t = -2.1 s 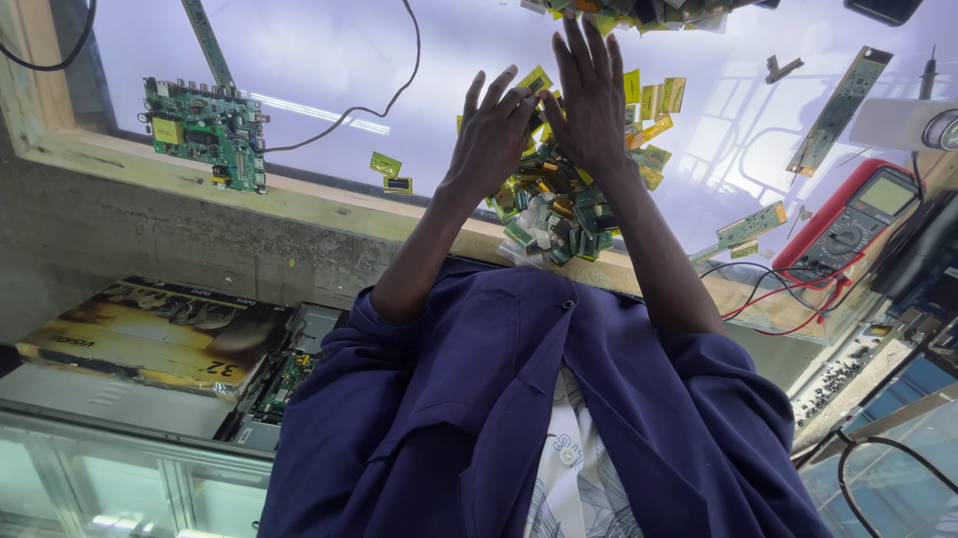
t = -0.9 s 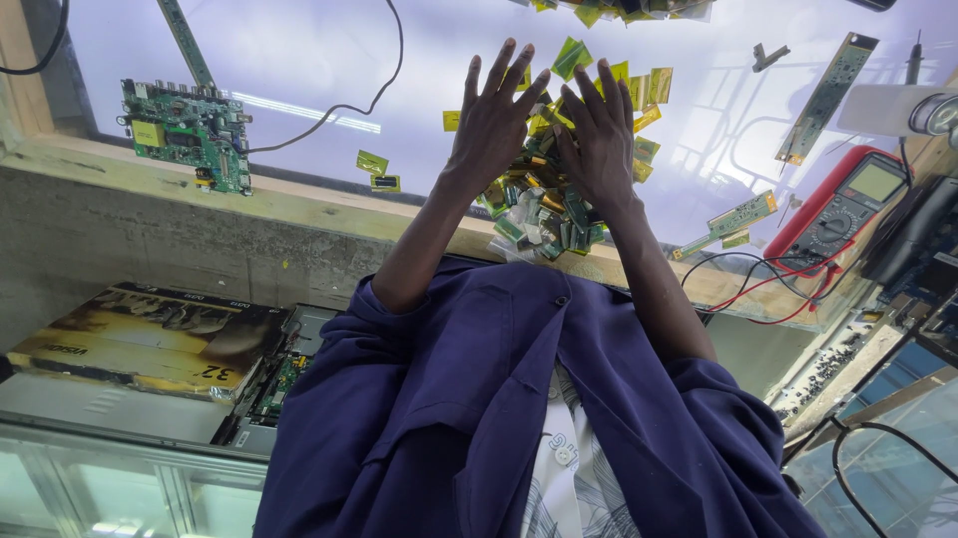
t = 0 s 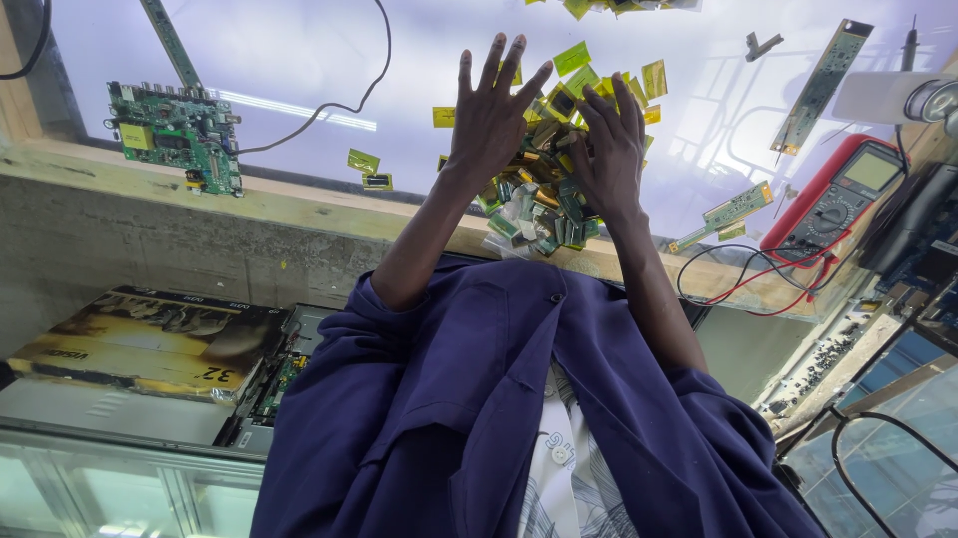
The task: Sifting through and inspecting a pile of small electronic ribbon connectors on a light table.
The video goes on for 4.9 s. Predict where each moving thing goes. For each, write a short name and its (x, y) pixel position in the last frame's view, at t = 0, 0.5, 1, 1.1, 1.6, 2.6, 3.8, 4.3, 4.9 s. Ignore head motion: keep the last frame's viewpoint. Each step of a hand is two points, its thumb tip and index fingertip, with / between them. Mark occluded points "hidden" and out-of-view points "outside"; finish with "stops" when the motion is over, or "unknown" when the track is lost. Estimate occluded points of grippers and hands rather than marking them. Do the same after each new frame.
yellow ribbon connector with dark chip: hidden hidden hidden hidden hidden (544, 62) (555, 70) (524, 11) hidden
left hand: (514, 108)/(547, 62) (515, 126)/(543, 85) (515, 128)/(544, 91) (516, 116)/(541, 71) (481, 139)/(482, 95) (491, 120)/(522, 70) (485, 120)/(506, 76) (485, 120)/(506, 76) (500, 73)/(498, 43)
right hand: (572, 131)/(575, 105) (615, 124)/(641, 69) (590, 140)/(597, 88) (577, 124)/(588, 64) (540, 104)/(541, 69) (533, 132)/(535, 95) (549, 98)/(556, 66) (510, 84)/(512, 45) (541, 124)/(538, 105)

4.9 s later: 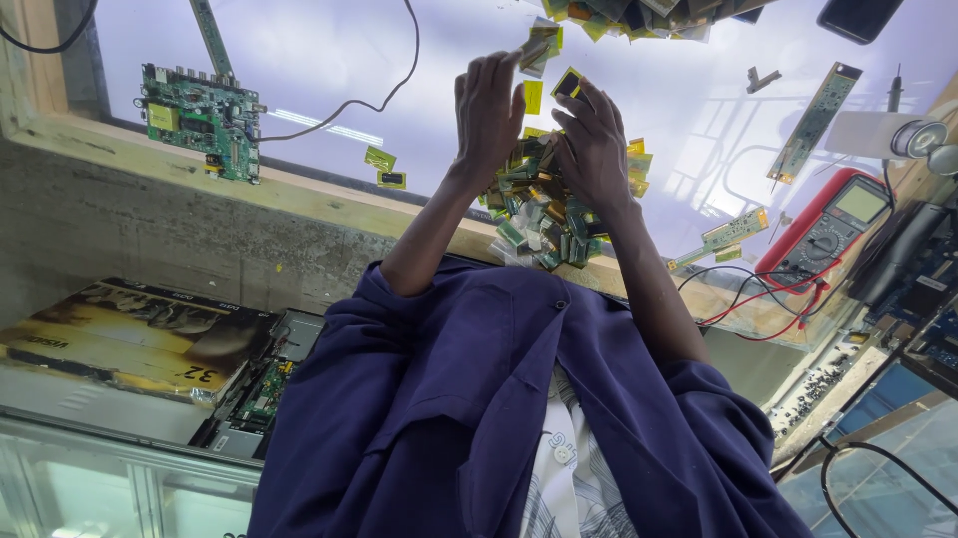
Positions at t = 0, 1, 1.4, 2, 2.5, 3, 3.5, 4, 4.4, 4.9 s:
pile of small ribbon connectors: (545, 194) (541, 192) (540, 188) (544, 191) (550, 190) (554, 191) (550, 186) (554, 185) stops
left hand: (517, 85)/(518, 56) (518, 73)/(503, 61) (501, 87)/(496, 87) (503, 114)/(529, 88) (514, 131)/(530, 112) (524, 133)/(545, 114) (514, 134)/(528, 115) (526, 134)/(546, 110) (527, 140)/(546, 116) (539, 140)/(555, 120)
right hand: (554, 131)/(553, 115) (545, 110)/(539, 88) (555, 128)/(554, 108) (542, 128)/(536, 106) (548, 93)/(564, 50) (545, 94)/(550, 61) (577, 120)/(557, 87) (570, 123)/(568, 96) (589, 94)/(609, 55) (599, 133)/(602, 110)

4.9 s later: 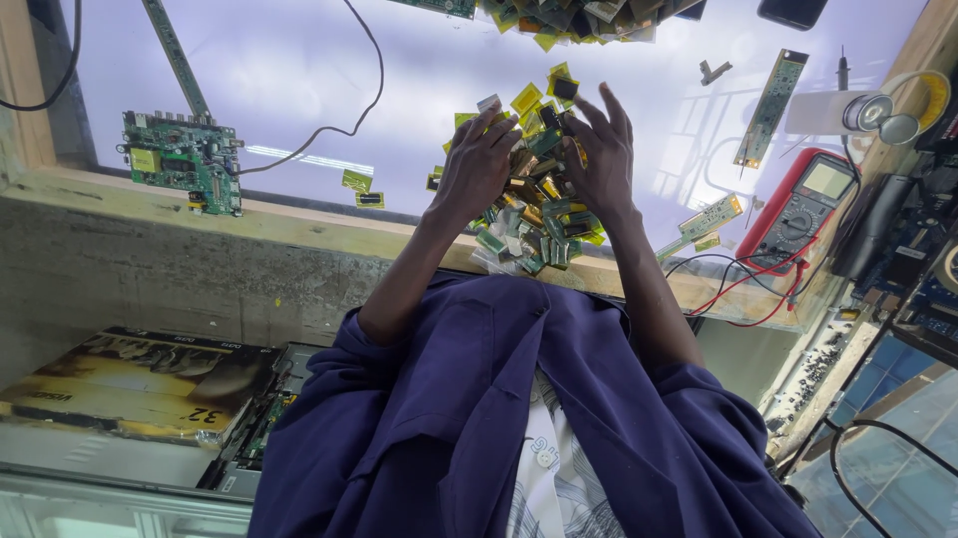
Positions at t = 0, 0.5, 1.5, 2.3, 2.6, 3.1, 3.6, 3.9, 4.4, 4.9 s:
yellow ribbon connector: hidden hidden hidden hidden hidden hidden hidden hidden (576, 60) (603, 59)
left hand: (508, 149)/(521, 129) (529, 146)/(547, 105) (533, 153)/(555, 132) (532, 170)/(550, 151) (521, 188)/(542, 168) (528, 200)/(550, 181) (531, 210)/(550, 196) (525, 215)/(544, 199) stops
right hand: (562, 136)/(563, 115) (564, 146)/(571, 114) (577, 110)/(584, 86) (557, 103)/(571, 69) (569, 134)/(574, 110) (564, 101)/(577, 67) (573, 121)/(579, 97) (583, 101)/(573, 87) (599, 119)/(584, 88) (617, 108)/(607, 89)

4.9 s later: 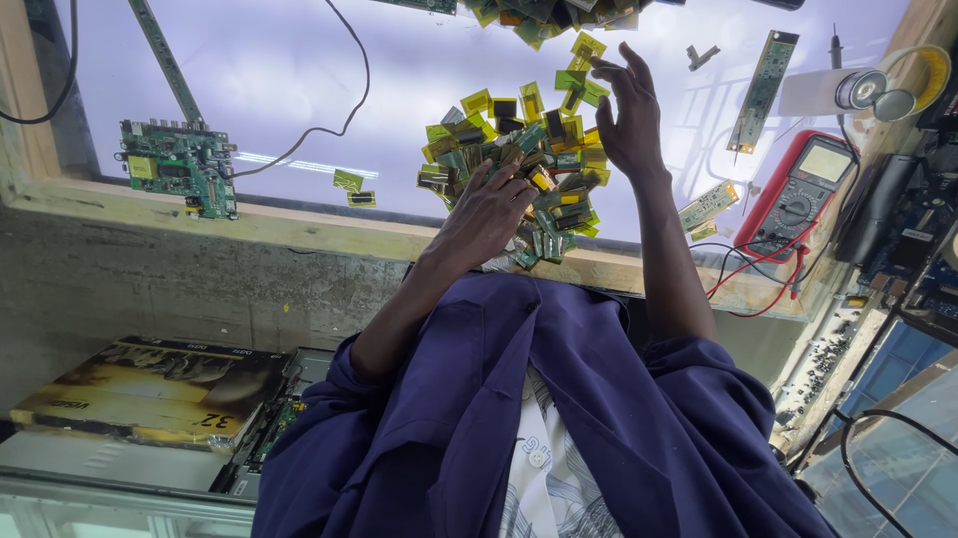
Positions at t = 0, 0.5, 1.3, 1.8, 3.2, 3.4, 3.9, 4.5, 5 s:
yellow ribbon connector: (588, 49) (583, 65) (593, 59) (589, 79) (574, 91) (569, 109) hidden hidden hidden
left hand: (515, 211)/(533, 195) (513, 212)/(532, 194) (512, 213)/(532, 196) (514, 214)/(534, 196) (500, 234)/(516, 222) stops
right hand: (605, 98)/(594, 79) (577, 82)/(600, 56) (587, 92)/(597, 64) (629, 29)/(618, 42) (589, 120)/(579, 89) (587, 123)/(572, 100) (545, 108)/(524, 77) (555, 85)/(533, 45) (557, 111)/(536, 83)

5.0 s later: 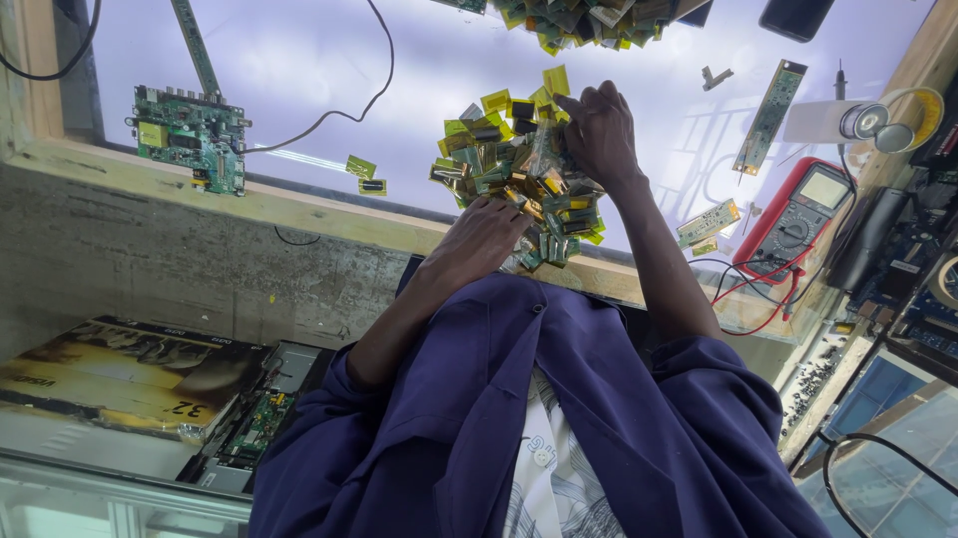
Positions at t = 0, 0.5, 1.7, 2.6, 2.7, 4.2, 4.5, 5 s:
right hand: (575, 116)/(558, 87) (567, 103)/(551, 61) (590, 119)/(576, 94) (589, 102)/(579, 76) (577, 90)/(566, 56) (572, 97)/(568, 107) (579, 107)/(574, 120) (580, 113)/(576, 132)

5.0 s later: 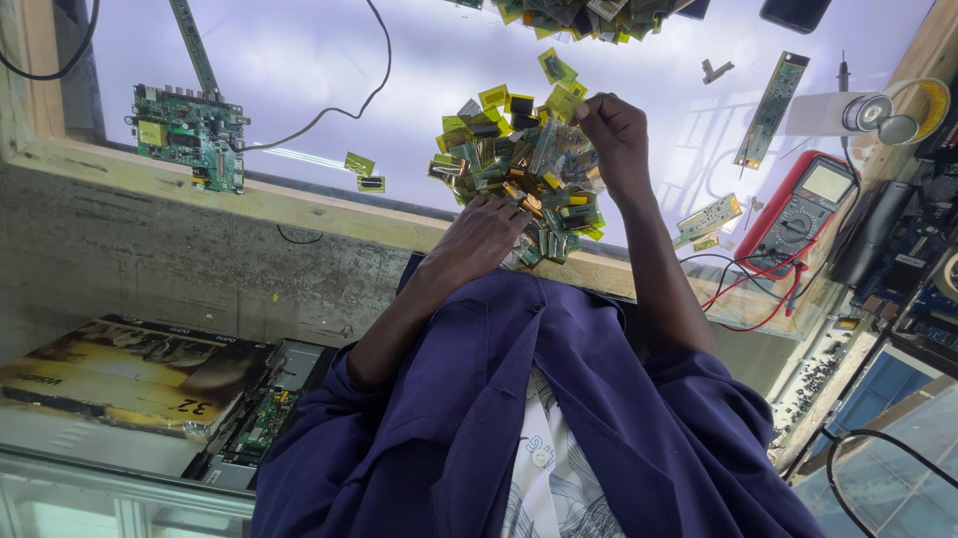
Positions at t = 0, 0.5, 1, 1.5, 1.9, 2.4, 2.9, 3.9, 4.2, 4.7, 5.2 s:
yellow ribbon connector: (564, 103) (556, 117) (550, 122) hidden hidden hidden hidden hidden hidden hidden hidden
right hand: (577, 107)/(574, 126) (571, 120)/(569, 131) (559, 123)/(564, 135) (544, 90)/(565, 64) (566, 78)/(568, 80) (567, 102)/(565, 96) (570, 115)/(565, 95) (559, 100)/(564, 66) (547, 76)/(556, 36) (566, 89)/(570, 78) (567, 91)/(571, 71)

